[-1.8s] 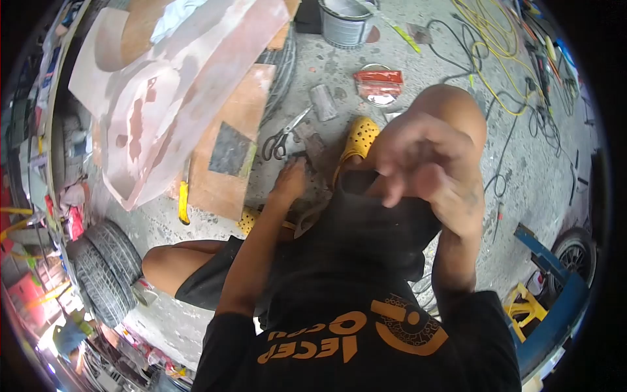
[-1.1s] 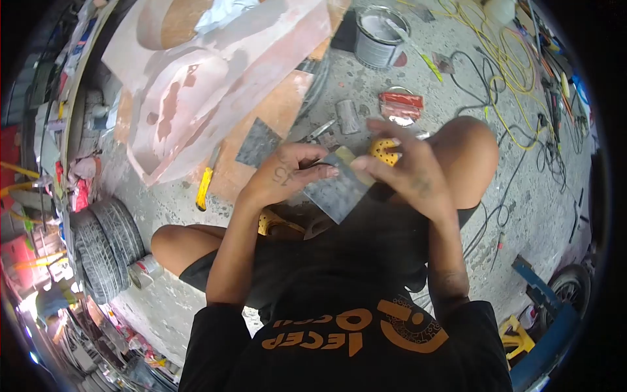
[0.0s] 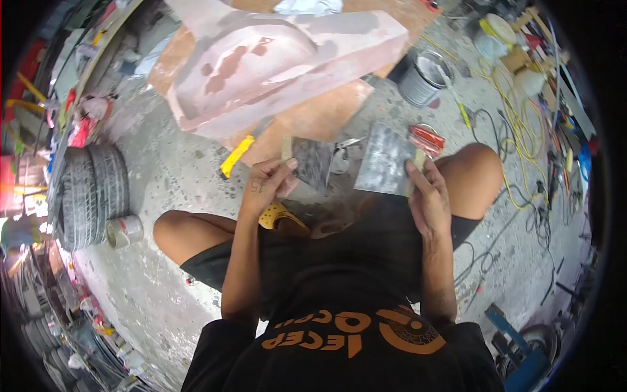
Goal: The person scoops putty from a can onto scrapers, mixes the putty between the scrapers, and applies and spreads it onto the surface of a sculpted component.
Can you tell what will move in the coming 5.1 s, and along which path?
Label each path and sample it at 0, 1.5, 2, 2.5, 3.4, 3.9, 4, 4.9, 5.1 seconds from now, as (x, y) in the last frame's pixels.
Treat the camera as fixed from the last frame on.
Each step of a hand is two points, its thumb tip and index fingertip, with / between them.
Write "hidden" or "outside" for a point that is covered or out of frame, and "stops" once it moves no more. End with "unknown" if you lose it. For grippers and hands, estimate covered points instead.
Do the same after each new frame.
metal scraper with yellowish grip: (388, 161) (477, 174) (471, 150) (471, 118) (460, 73) (502, 78) (506, 81) (523, 97) (513, 103)
dark metal scraper with yellowish grip: (310, 162) (320, 145) stops
putty-coated yellow-green stick: (456, 99) (456, 99) (462, 79) (437, 58) (443, 31) (438, 36) (434, 38) (391, 36) (382, 29)
left hand: (294, 164)/(291, 178) (417, 130)/(421, 119) (469, 81)/(461, 84) (447, 54)/(444, 56) (462, 29)/(457, 29) (448, 21)/(449, 13) (439, 26)/(442, 15) (368, 14)/(376, 9) (356, 1)/outside
right hand: (412, 165)/(410, 154) (485, 179)/(482, 174) (484, 159)/(480, 154) (480, 128)/(475, 124) (472, 80)/(465, 78) (520, 90)/(511, 81) (523, 92)/(514, 84) (541, 107)/(535, 88) (530, 113)/(527, 96)

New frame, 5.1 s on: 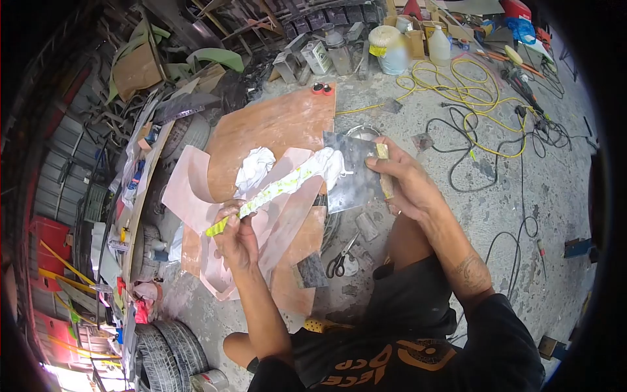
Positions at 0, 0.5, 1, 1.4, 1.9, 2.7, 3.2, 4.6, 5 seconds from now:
metal scraper with yellowish grip: (354, 172) (349, 179) (359, 180) (355, 193) (464, 151) (446, 177) (450, 194) (431, 189) (429, 189)
dark metal scraper with yellowish grip: (312, 271) (312, 271) (312, 271) (312, 271) (312, 272) (312, 272) (312, 269) (396, 180) (395, 186)
putty-coated yellow-green stick: (275, 190) (263, 189) (299, 199) (304, 198) (321, 149) (345, 154) stops
left hand: (232, 219)/(233, 210) (221, 221)/(224, 210) (257, 225)/(265, 217) (265, 220)/(277, 212) (305, 148)/(308, 147) (306, 276)/(288, 280) (315, 271)/(300, 270) (392, 179)/(395, 175) (393, 183)/(394, 180)
right hand: (370, 161)/(365, 147) (365, 168)/(359, 156) (376, 171)/(369, 157) (370, 185)/(366, 173) (479, 151)/(478, 142) (464, 194)/(461, 192) (457, 196)/(456, 194) (437, 192)/(433, 190) (435, 192)/(430, 190)

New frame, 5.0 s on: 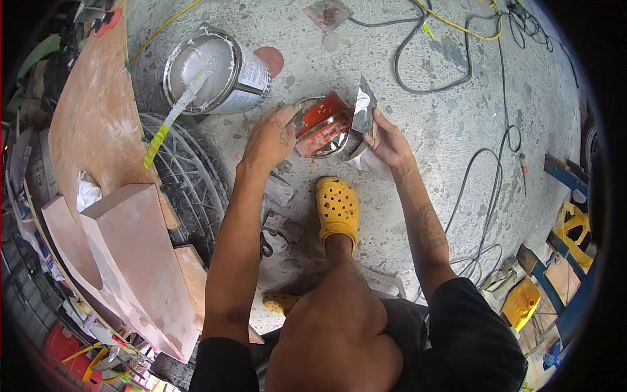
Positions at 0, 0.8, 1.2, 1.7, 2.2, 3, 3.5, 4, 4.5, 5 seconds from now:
metal scraper with yellowish grip: (364, 107) (365, 109) (365, 110) (365, 111) (370, 109) hidden outside outside outside (186, 381)
dark metal scraper with yellowish grip: (296, 117) (304, 116) (308, 117) (309, 113) (302, 106) hidden outside outside outside outside
yellow utility knife: hidden hidden hidden hidden hidden hidden hidden hidden (211, 374) (227, 385)
left hand: (290, 123)/(289, 116) (303, 118)/(298, 102) (310, 111)/(302, 94) (311, 108)/(307, 94) (302, 103)/(298, 92) unknown

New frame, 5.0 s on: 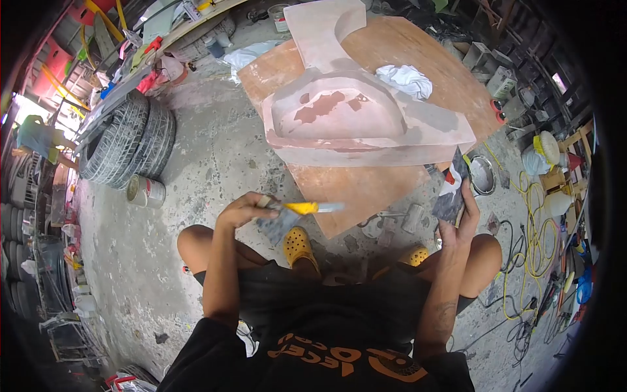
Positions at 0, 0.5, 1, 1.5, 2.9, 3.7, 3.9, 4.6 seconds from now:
metal scraper with yellowish grip: (452, 189) (449, 187) (421, 187) (401, 211) (415, 240) (416, 250) stops
dark metal scraper with yellowish grip: (277, 221) (240, 108) (206, 127) (341, 212) (373, 241) (391, 249) (373, 236) (376, 244)
yellow utility knife: (307, 208) (283, 82) stops
left hand: (275, 214)/(278, 207) (235, 101)/(237, 98) (204, 131)/(195, 120) (336, 215)/(359, 193) (358, 251)/(382, 260) (367, 268)/(394, 262) (371, 258)/(389, 242) (361, 272)/(386, 268)
right hand: (465, 182)/(458, 169) (462, 181)/(457, 172) (439, 175)/(431, 168) (414, 195)/(404, 192) (429, 233)/(420, 220) (430, 242)/(424, 230) (423, 246)/(422, 239) (427, 241)/(423, 235)

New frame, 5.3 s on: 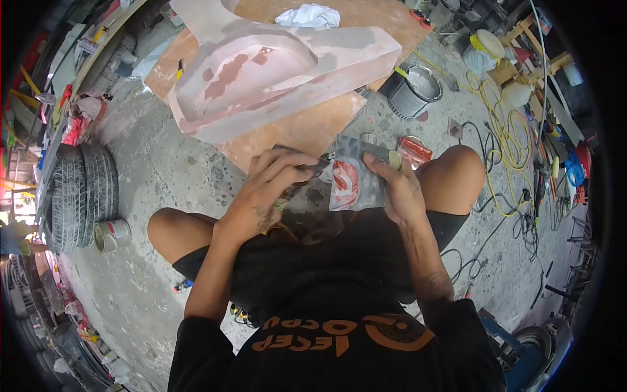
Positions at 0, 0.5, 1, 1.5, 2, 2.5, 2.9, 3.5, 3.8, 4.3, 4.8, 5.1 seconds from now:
metal scraper with yellowish grip: (360, 175) (362, 171) (368, 167) (377, 170) (376, 168) (378, 166) (384, 165) (363, 176) (383, 159) (368, 183) (373, 183) (378, 177)
dark metal scraper with yellowish grip: (297, 169) (332, 188) (301, 191) (325, 197) (328, 183) (336, 183) (300, 171) (297, 171) (336, 198) (296, 167) (338, 181) (340, 194)
left hand: (298, 212)/(310, 177) (326, 224)/(340, 202) (296, 218)/(318, 205) (323, 227)/(338, 215) (324, 221)/(346, 204) (334, 218)/(353, 201) (304, 191)/(309, 166) (294, 199)/(311, 170) (322, 221)/(349, 207) (296, 186)/(314, 166) (331, 214)/(355, 199) (328, 228)/(359, 217)
right hand: (370, 158)/(365, 153) (370, 157)/(364, 150) (379, 149)/(375, 144) (385, 151)/(379, 150) (383, 152)/(377, 150) (385, 151)/(378, 146) (399, 147)/(391, 143) (380, 154)/(371, 171) (408, 133)/(389, 140) (380, 163)/(371, 161) (385, 162)/(376, 160) (390, 155)/(380, 156)

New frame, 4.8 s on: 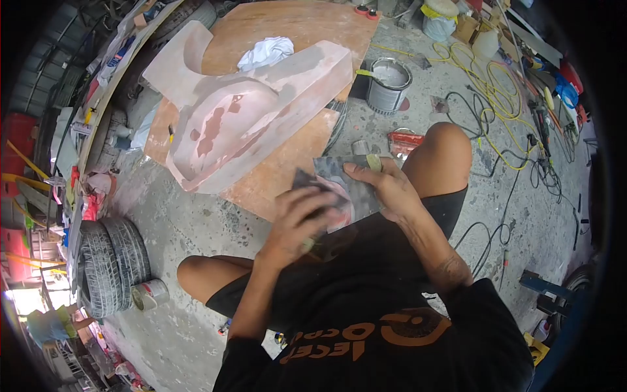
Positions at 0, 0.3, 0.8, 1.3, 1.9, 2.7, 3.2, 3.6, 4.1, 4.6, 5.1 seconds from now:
metal scraper with yellowish grip: (348, 190) (353, 182) (354, 184) (356, 175) (360, 171) (351, 171) (354, 169) (354, 174) (363, 164) (351, 179) (329, 190)
dark metal scraper with yellowish grip: (315, 198) (317, 209) (313, 192) (331, 196) (311, 221) (312, 207) (312, 218) (286, 190) (294, 195) (279, 204) (305, 231)
left hand: (320, 228)/(333, 210) (318, 242)/(339, 224) (311, 218)/(323, 188) (331, 231)/(344, 210) (310, 249)/(329, 233) (309, 241)/(323, 224) (307, 249)/(324, 231) (297, 215)/(294, 191) (298, 211)/(302, 187) (287, 218)/(279, 197) (300, 234)/(305, 235)
right hand: (350, 168)/(346, 168) (355, 159)/(351, 163) (355, 165)/(354, 173) (364, 154)/(357, 154) (366, 146)/(357, 154) (353, 150)/(351, 153) (358, 142)/(351, 145) (355, 153)/(350, 151) (367, 141)/(360, 139) (361, 154)/(354, 165) (337, 171)/(330, 174)

